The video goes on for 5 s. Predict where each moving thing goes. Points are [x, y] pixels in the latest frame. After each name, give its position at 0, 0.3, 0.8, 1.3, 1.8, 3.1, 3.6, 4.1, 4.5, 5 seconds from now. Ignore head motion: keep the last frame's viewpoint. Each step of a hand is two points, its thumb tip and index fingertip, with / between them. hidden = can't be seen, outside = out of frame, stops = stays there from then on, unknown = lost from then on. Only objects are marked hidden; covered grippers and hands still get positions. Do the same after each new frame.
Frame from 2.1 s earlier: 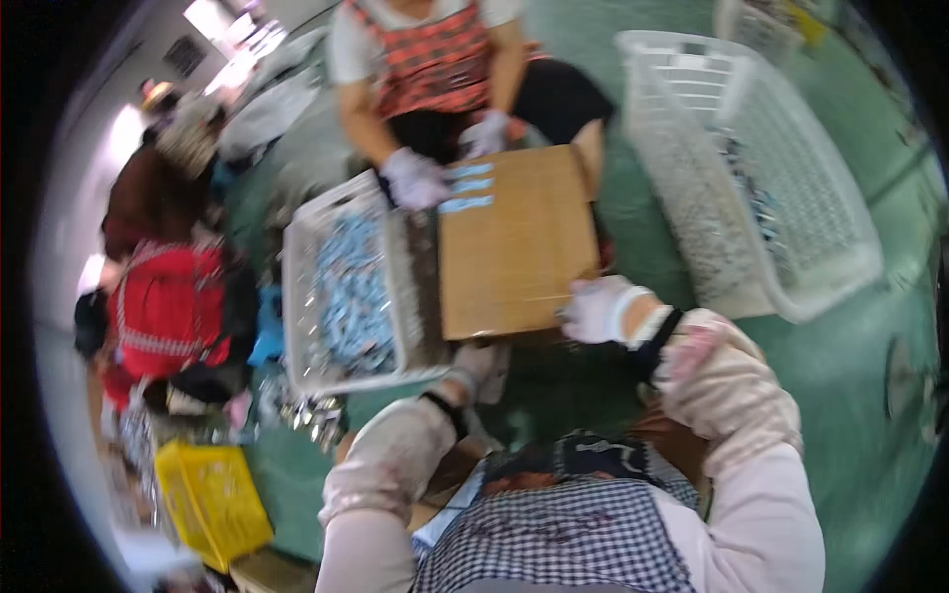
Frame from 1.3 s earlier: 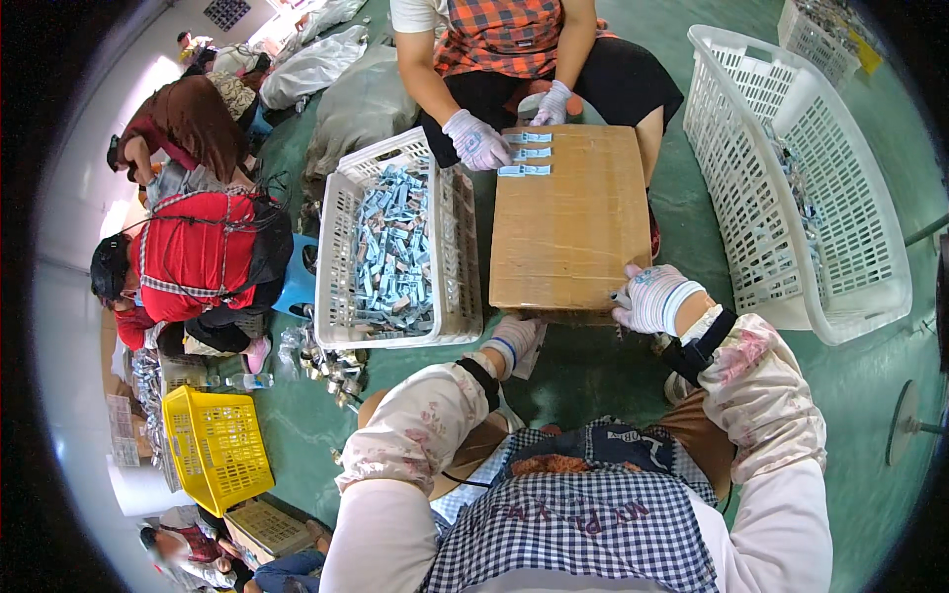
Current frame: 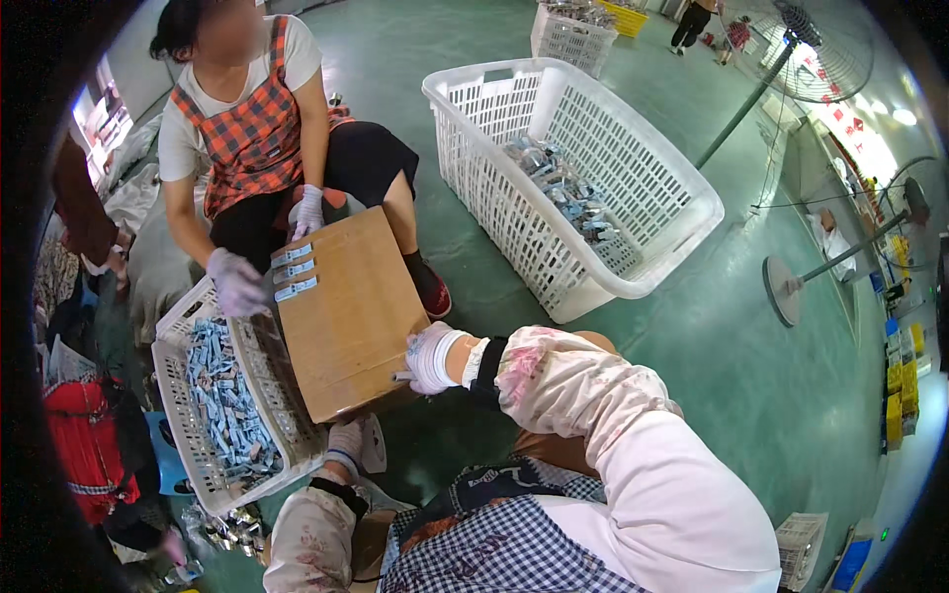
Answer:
right hand: [415, 377]/[423, 364] [410, 384]/[423, 367] [406, 381]/[420, 366] [407, 382]/[420, 365] [406, 383]/[420, 367] [404, 385]/[416, 369] stops

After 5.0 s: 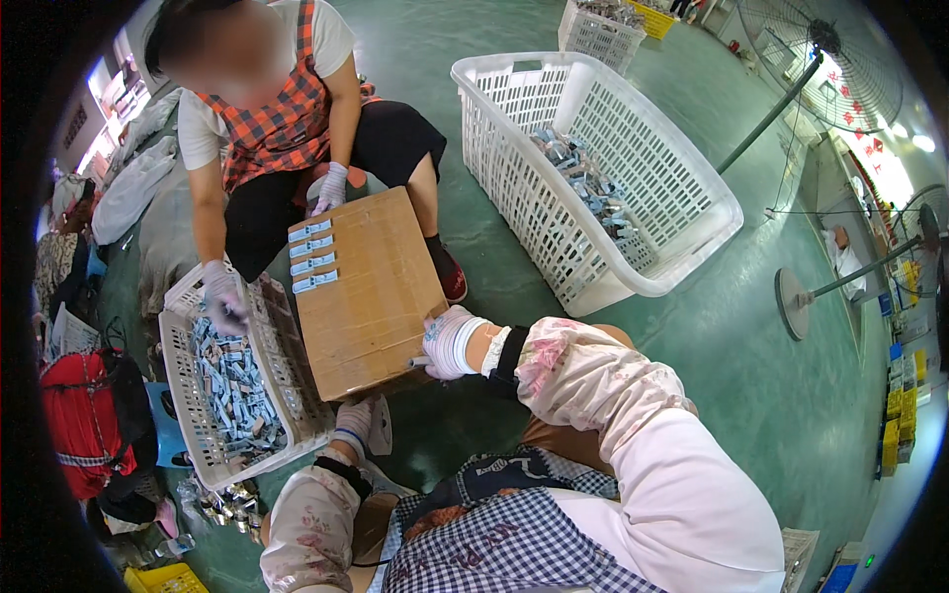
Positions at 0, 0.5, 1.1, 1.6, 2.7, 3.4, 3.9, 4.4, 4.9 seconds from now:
left hand: [363, 406]/[363, 387] [361, 398]/[371, 391] [364, 404]/[371, 388] [365, 403]/[373, 389] [369, 391]/[373, 386] [373, 390]/[374, 386] [371, 398]/[373, 387] [374, 410]/[372, 386] [377, 402]/[384, 387]
right hand: [427, 365]/[442, 347] [431, 364]/[446, 345] [429, 365]/[443, 347] [428, 369]/[442, 351] [432, 369]/[445, 348] [435, 365]/[445, 349] [443, 359]/[447, 349] [438, 367]/[449, 349] [453, 358]/[457, 349]

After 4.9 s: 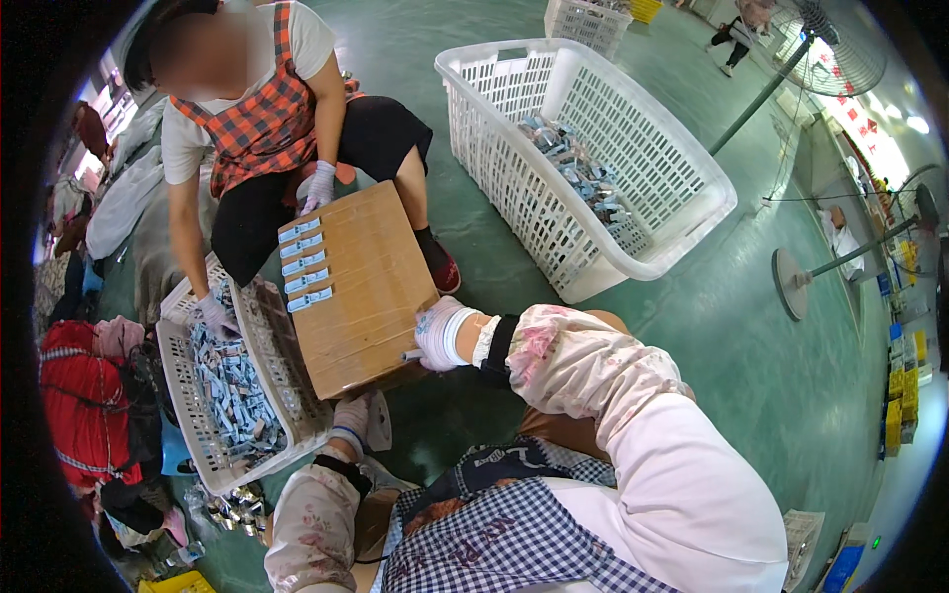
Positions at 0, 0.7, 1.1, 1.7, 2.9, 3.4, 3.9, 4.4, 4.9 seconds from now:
roll of clear tape: [378, 421] [321, 447] [316, 455] stops
small metal cutter: [411, 354] [342, 392] [325, 405] stops
left hand: [361, 397]/[368, 383] [314, 418]/[314, 414] [304, 432]/[307, 424] [311, 426]/[308, 413] [302, 436]/[302, 428] [303, 428]/[303, 424] stops
right hand: [427, 350]/[433, 341] [346, 395]/[357, 388] [325, 406]/[339, 401] [327, 413]/[340, 396] [322, 410]/[335, 402] [326, 410]/[339, 398] stops

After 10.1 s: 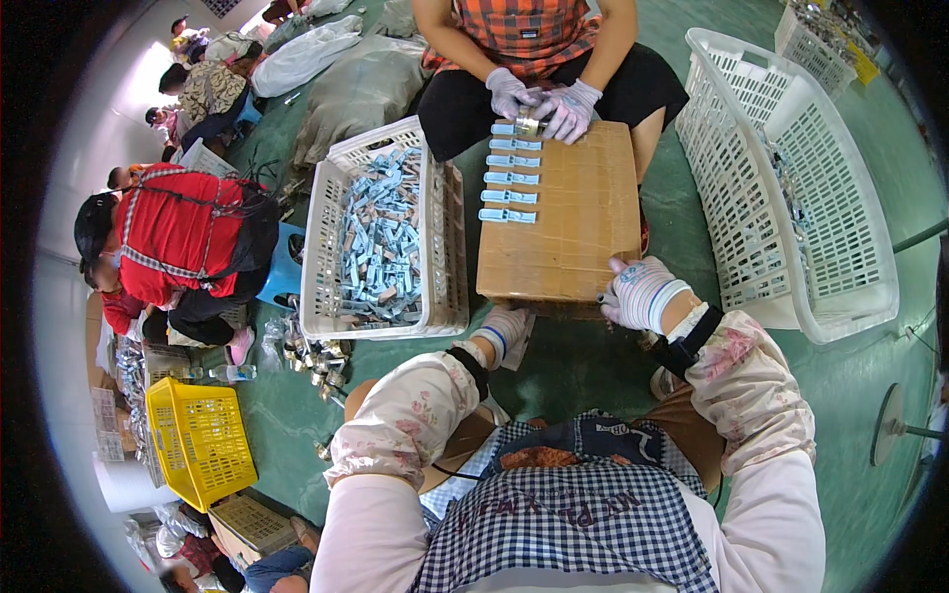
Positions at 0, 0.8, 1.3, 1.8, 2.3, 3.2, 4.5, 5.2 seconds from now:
roll of clear tape: [516, 341] [510, 342] [506, 344] [510, 342] [507, 341] [510, 343] [528, 339] [569, 338]
small metal cutter: [603, 299] [594, 305] [587, 311] [591, 309] [587, 308] [591, 312] [618, 311] [661, 314]
left hand: [518, 311]/[517, 299] [518, 302]/[506, 303] [512, 307]/[509, 300] [515, 306]/[512, 298] [513, 305]/[505, 295] [518, 308]/[512, 303] [540, 305]/[532, 295] [578, 308]/[570, 303]
right hand: [606, 306]/[622, 289] [597, 307]/[613, 292] [591, 319]/[604, 299] [596, 311]/[610, 296] [591, 311]/[607, 295] [595, 314]/[611, 299] [625, 319]/[633, 302] [678, 317]/[675, 294]

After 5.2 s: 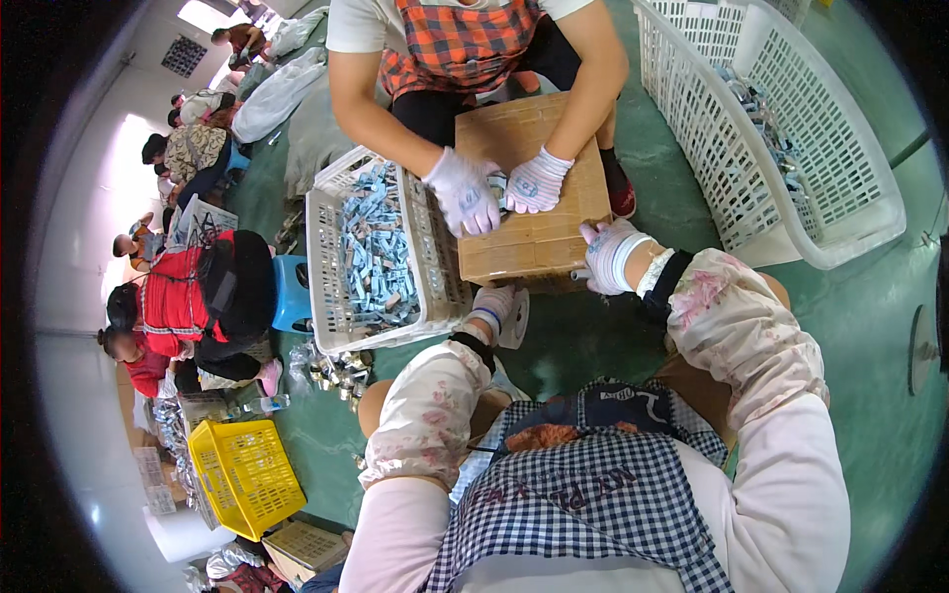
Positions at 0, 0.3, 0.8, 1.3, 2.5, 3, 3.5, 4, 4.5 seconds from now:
roll of clear tape: [513, 317] [523, 328] [520, 337] [523, 335] [496, 328] [500, 315] stops
small metal cutter: [578, 274] [589, 283] [584, 286] [592, 291] [566, 282] [564, 282] [557, 284] stops
left hand: [515, 286]/[509, 282] [518, 292]/[514, 288] [503, 294]/[489, 299] [507, 296]/[481, 307] [488, 291]/[487, 291] [487, 278]/[486, 278] stops
right hand: [595, 274]/[595, 251] [600, 289]/[605, 259] [600, 288]/[595, 263] [610, 294]/[606, 270] [571, 285]/[581, 267] [580, 275]/[573, 254] [568, 281]/[572, 257] [577, 279]/[568, 256] [577, 277]/[568, 256]

